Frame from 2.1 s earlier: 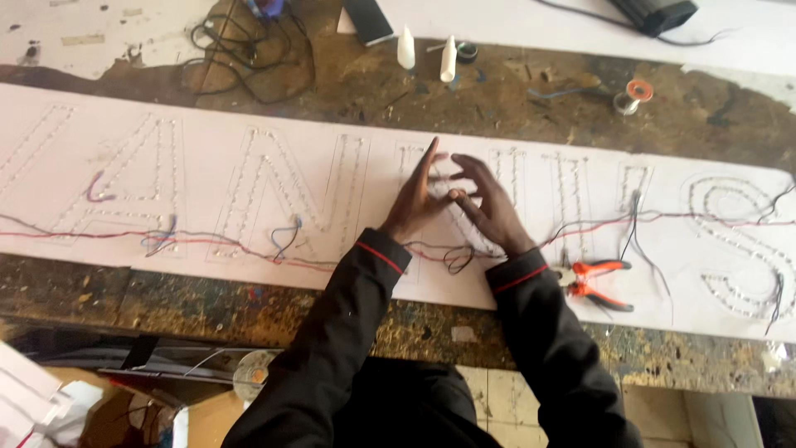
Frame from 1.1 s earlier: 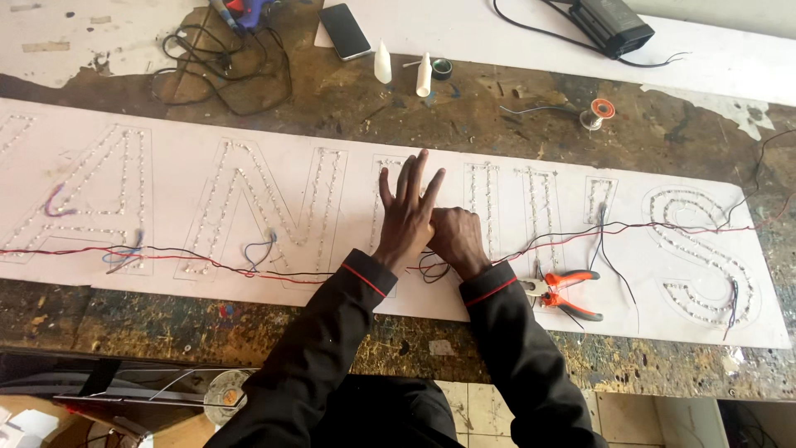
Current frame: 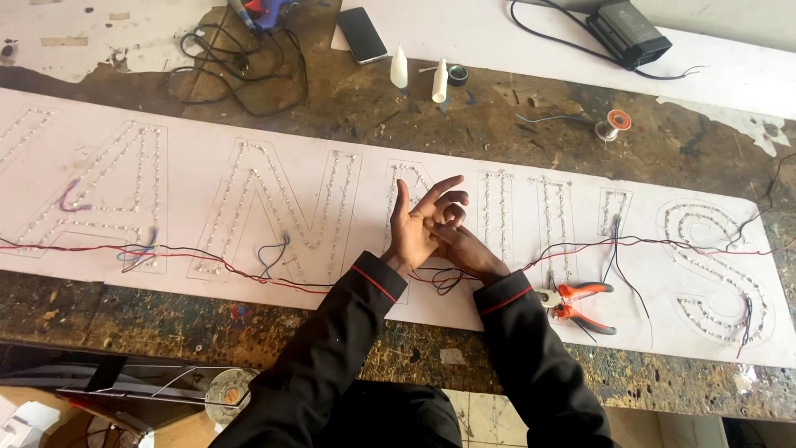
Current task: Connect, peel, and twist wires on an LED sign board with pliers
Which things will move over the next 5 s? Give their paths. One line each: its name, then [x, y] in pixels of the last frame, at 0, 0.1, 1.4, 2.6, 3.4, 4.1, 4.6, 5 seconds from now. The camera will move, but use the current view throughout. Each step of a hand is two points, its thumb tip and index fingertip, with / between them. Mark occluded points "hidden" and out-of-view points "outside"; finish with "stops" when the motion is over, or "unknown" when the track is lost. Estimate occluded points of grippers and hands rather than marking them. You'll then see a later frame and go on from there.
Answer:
long twisted red and black wire: [423, 277] [423, 277] [423, 277] [440, 247] [439, 239] [439, 237] [449, 234] [437, 264]
left hand: [393, 183]/[460, 176] [399, 180]/[463, 179] [451, 215]/[446, 227] [452, 244]/[455, 240] [447, 243]/[448, 240] [446, 237]/[446, 236] [450, 237]/[452, 224] [448, 222]/[450, 212]
right hand: [421, 210]/[423, 226] [415, 215]/[420, 231] [442, 227]/[436, 209] [456, 249]/[457, 230] [457, 235]/[456, 236] [458, 234]/[457, 235] [465, 227]/[457, 226] [470, 200]/[462, 195]

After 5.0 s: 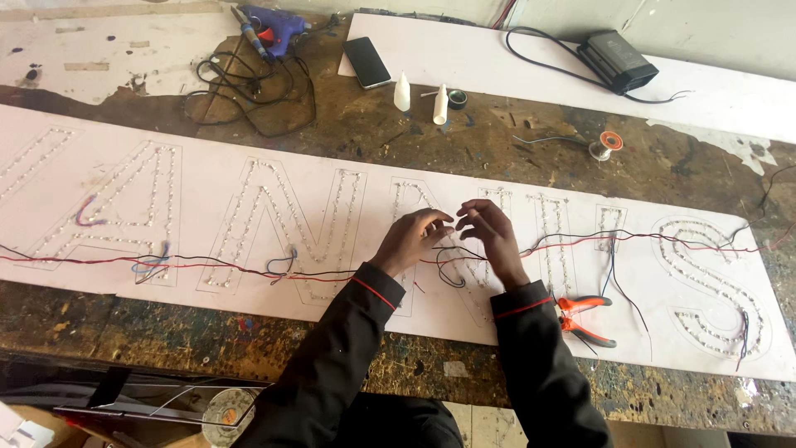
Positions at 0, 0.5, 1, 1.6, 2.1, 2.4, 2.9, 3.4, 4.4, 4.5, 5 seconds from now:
long twisted red and black wire: [438, 253] [438, 253] [438, 253] [438, 253] [438, 253] [438, 253] [438, 253] [438, 253] [453, 284] stops
left hand: [450, 231]/[452, 221] [468, 256]/[467, 251] [460, 250]/[464, 243] [475, 239]/[466, 239] [453, 241]/[455, 215] [442, 235]/[441, 221] [394, 340]/[380, 268] [404, 348]/[402, 294] [442, 299]/[448, 290] [443, 296]/[449, 291] [438, 298]/[447, 297]
right hand: [471, 210]/[463, 205] [499, 205]/[454, 196] [509, 211]/[451, 197] [509, 208]/[450, 195] [464, 230]/[464, 212] [499, 217]/[504, 227] [477, 253]/[477, 246] [468, 261]/[473, 247] [466, 285]/[470, 280] [465, 285]/[468, 281] [465, 290]/[468, 290]

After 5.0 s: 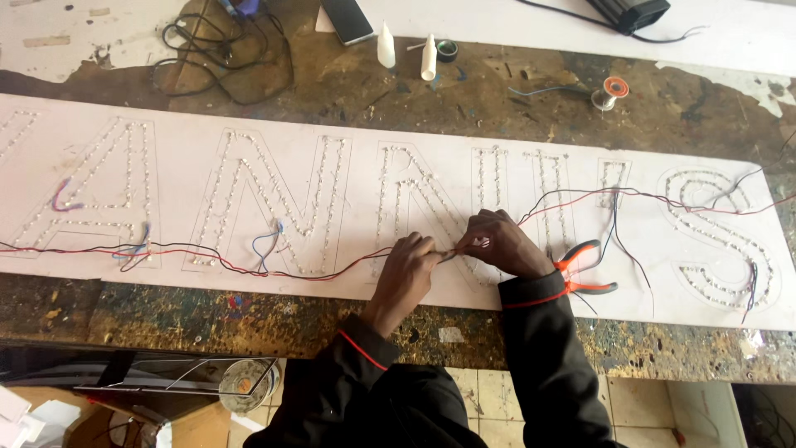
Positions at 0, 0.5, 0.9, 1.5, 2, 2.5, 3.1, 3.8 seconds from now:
orange-handled pliers: [575, 273] [575, 273] [575, 273] [554, 273] [555, 272] [538, 234] [530, 245] [521, 232]
left hand: [431, 263]/[440, 261] [433, 279]/[442, 259] [438, 279]/[444, 253] [486, 261]/[489, 248] [510, 236]/[509, 233] [509, 228]/[507, 225] [512, 223]/[512, 231] [516, 232]/[510, 245]
right hand: [458, 253]/[460, 253] [457, 253]/[460, 247] [484, 255]/[482, 249] [559, 295]/[532, 269] [564, 299]/[541, 269] [540, 241]/[526, 234] [523, 261]/[539, 266] [523, 249]/[534, 240]

